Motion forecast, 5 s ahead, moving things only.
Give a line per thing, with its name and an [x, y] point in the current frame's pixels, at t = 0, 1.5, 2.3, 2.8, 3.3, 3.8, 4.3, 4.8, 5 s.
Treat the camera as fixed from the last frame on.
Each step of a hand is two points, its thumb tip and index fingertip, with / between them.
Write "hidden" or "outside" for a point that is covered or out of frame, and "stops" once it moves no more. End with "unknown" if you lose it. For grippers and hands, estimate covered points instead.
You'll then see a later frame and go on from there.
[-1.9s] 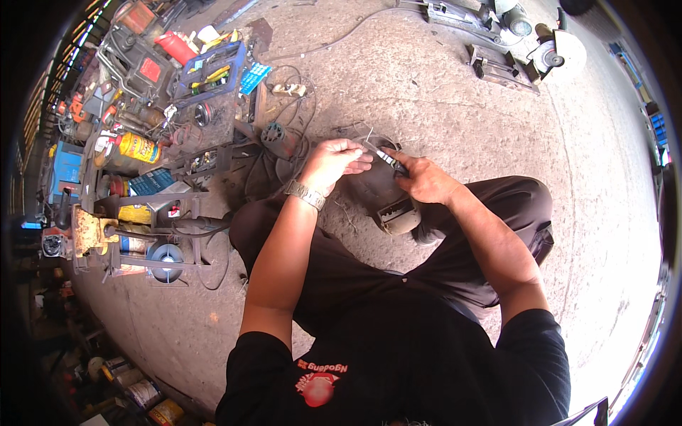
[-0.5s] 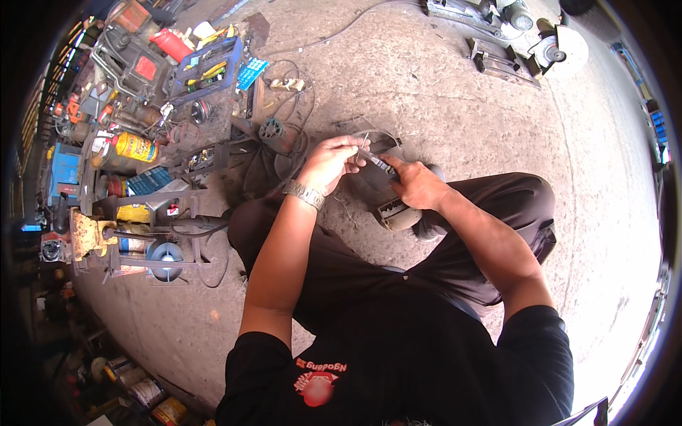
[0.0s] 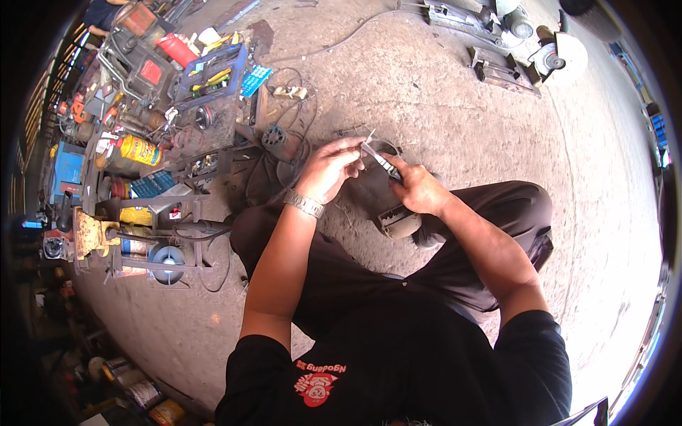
pliers with black and green handles: [390, 169] [387, 172] [384, 178] [384, 180] [384, 175] [386, 174] [382, 179] stops
short bent metal wire: [369, 137] [364, 138] [356, 152] [357, 154] [362, 146] [366, 140] [361, 145] [359, 154] [359, 153]
left hand: [354, 152]/[364, 141] [347, 143]/[361, 136] [353, 148]/[359, 150] [353, 150]/[360, 152] [347, 147]/[362, 144] [351, 158]/[367, 141] [347, 165]/[364, 145] [353, 180]/[362, 150] [356, 181]/[364, 150]
right hand: [398, 187]/[385, 155] [394, 188]/[379, 154] [396, 195]/[376, 162] [395, 195]/[376, 165] [389, 191]/[381, 166] [383, 190]/[379, 169] [377, 195]/[372, 173] [381, 198]/[371, 179] [380, 199]/[370, 181]

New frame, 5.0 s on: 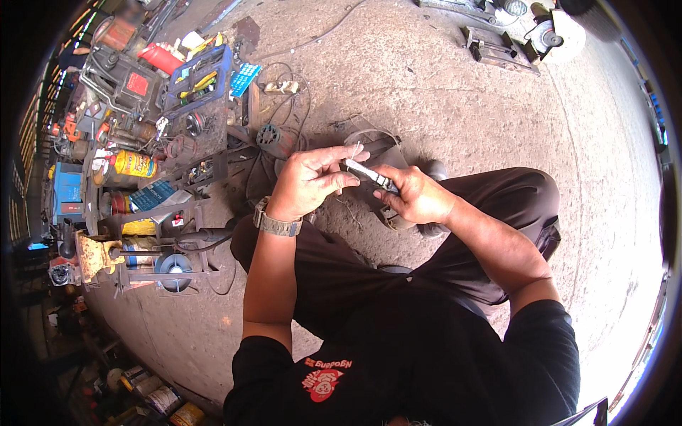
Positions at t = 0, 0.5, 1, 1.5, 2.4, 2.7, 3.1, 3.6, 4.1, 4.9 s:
pliers with black and green handles: [383, 181] [383, 186] [386, 185] [392, 187] [384, 166] [387, 162] [415, 139] [425, 135] [434, 130] [449, 116]
short bent metal wire: [354, 151] [352, 161] hidden hidden hidden hidden [396, 129] hidden hidden hidden
cracked grey-brown welding mask: [380, 177] [380, 177] [380, 177] [380, 177] [380, 177] [380, 177] [380, 177] [387, 179] [393, 170] [339, 111]
left hand: [352, 182]/[359, 147] [355, 180]/[363, 156] [367, 191]/[370, 163] [381, 197]/[378, 173] [353, 149]/[356, 142] [336, 127]/[340, 122] [384, 130]/[396, 127] [370, 166]/[360, 159] [374, 149]/[370, 152] [271, 69]/[278, 69]
right hand: [379, 197]/[368, 179] [374, 204]/[362, 191] [376, 203]/[362, 184] [373, 205]/[363, 184] [373, 184]/[375, 166] [376, 172]/[372, 164] [398, 136]/[398, 132] [411, 132]/[416, 127] [422, 126]/[426, 123] [449, 102]/[445, 89]

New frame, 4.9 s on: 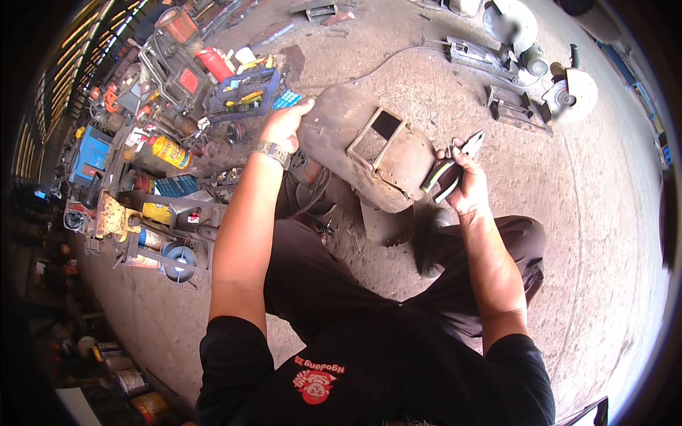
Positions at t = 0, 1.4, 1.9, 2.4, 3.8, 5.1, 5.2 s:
pliers with black and green handles: [454, 164] [459, 155] [435, 159] [406, 171] [392, 180] [404, 182] [407, 178]
short bent metal wire: hidden hidden [440, 142] [387, 166] [367, 185] [379, 180] [382, 178]
cracked grey-brown welding mask: [364, 147] [378, 111] [356, 127] [335, 119] [347, 145] [369, 148] [370, 144]
left hand: [315, 101]/[320, 103] [365, 176]/[370, 143] [361, 134]/[365, 117] [307, 150]/[312, 128] [327, 178]/[323, 159] [346, 179]/[340, 156] [348, 183]/[342, 158]
right hand: [455, 152]/[454, 141] [470, 141]/[468, 139] [440, 144]/[439, 141] [391, 165]/[392, 151] [371, 180]/[370, 171] [382, 177]/[385, 181] [384, 176]/[386, 176]

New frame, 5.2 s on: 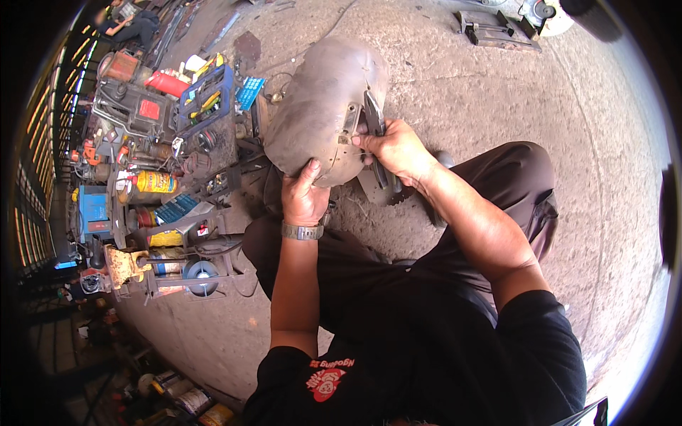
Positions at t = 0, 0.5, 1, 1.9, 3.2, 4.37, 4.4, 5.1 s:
pliers with black and green handles: [379, 136] [377, 138] [378, 136] [375, 138] [378, 139] [438, 65] [437, 59] [306, 134]
cracked grey-brown welding mask: [328, 112] [325, 120] [327, 119] [329, 122] [330, 120] [309, 114] [309, 117] [326, 130]
left hand: [314, 162]/[304, 136] [324, 175]/[328, 156] [325, 173]/[327, 154] [322, 174]/[328, 159] [327, 169]/[334, 152] [284, 183]/[287, 173] [282, 185]/[286, 175] [291, 192]/[298, 181]
right hand: [352, 141]/[356, 140] [356, 145]/[356, 138] [354, 144]/[356, 139] [354, 142]/[353, 138] [357, 142]/[356, 138] [417, 78]/[409, 67] [417, 72]/[409, 62] [320, 145]/[312, 134]

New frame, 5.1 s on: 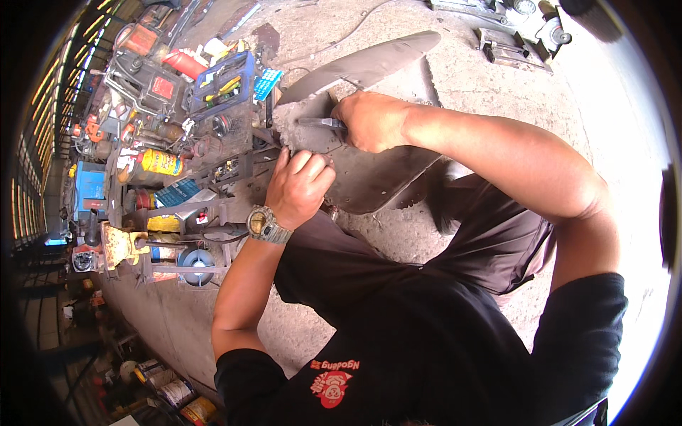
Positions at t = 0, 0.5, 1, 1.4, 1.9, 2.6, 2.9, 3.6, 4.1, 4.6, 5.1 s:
pliers with black and green handles: [341, 126] [350, 129] [349, 127] [352, 127] [351, 132] [365, 133] [370, 135] [374, 139] stops
cracked grey-brown welding mask: [362, 125] [371, 132] [371, 131] [372, 132] [375, 133] [376, 134] [383, 137] [391, 135] [396, 133] [397, 134] [394, 140]
left hand: [318, 182]/[328, 172] [335, 183]/[333, 176] [335, 181]/[335, 175] [335, 183]/[335, 177] [336, 185]/[335, 180] [340, 182]/[345, 174] [341, 184]/[365, 166] [365, 181]/[379, 163] [367, 182]/[376, 169] [365, 181]/[378, 168] [360, 185]/[376, 172]
right hand: [355, 138]/[346, 127] [354, 150]/[346, 145] [354, 143]/[348, 135] [349, 149]/[345, 144] [350, 158]/[347, 152] [369, 153]/[360, 145] [374, 152]/[363, 143] [381, 151]/[372, 135] [380, 156]/[369, 140] [379, 156]/[369, 141] [379, 159]/[371, 149]

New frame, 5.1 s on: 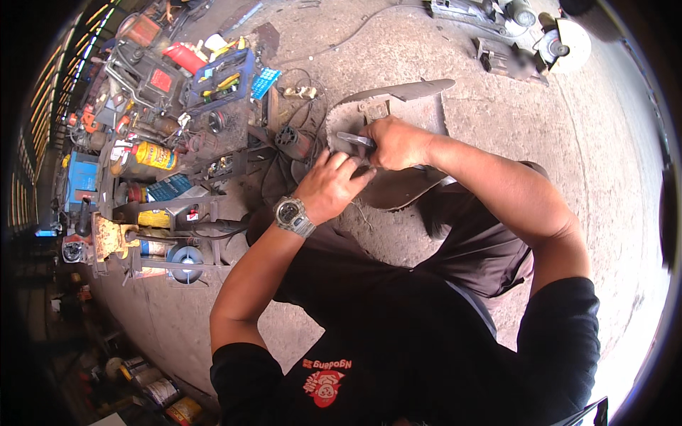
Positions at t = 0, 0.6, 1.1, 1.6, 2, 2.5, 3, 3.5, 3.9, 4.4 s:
pliers with black and green handles: [371, 143] [374, 145] [374, 142] [367, 149] [365, 151] [367, 153] [365, 153] [365, 152] [360, 152] [358, 152]
left hand: [355, 185]/[371, 173] [355, 186]/[371, 177] [348, 192]/[356, 184] [348, 194]/[354, 186] [346, 195]/[353, 186] [349, 190]/[351, 188] [350, 191]/[349, 189] [351, 191]/[349, 190] [348, 189]/[350, 187] [345, 186]/[348, 184]
right hand: [375, 160]/[367, 150] [379, 163]/[374, 152] [372, 156]/[369, 148] [367, 165]/[375, 156] [369, 164]/[367, 152] [373, 171]/[372, 161] [367, 175]/[364, 168] [364, 172]/[359, 168] [363, 173]/[360, 164] [362, 166]/[359, 152]

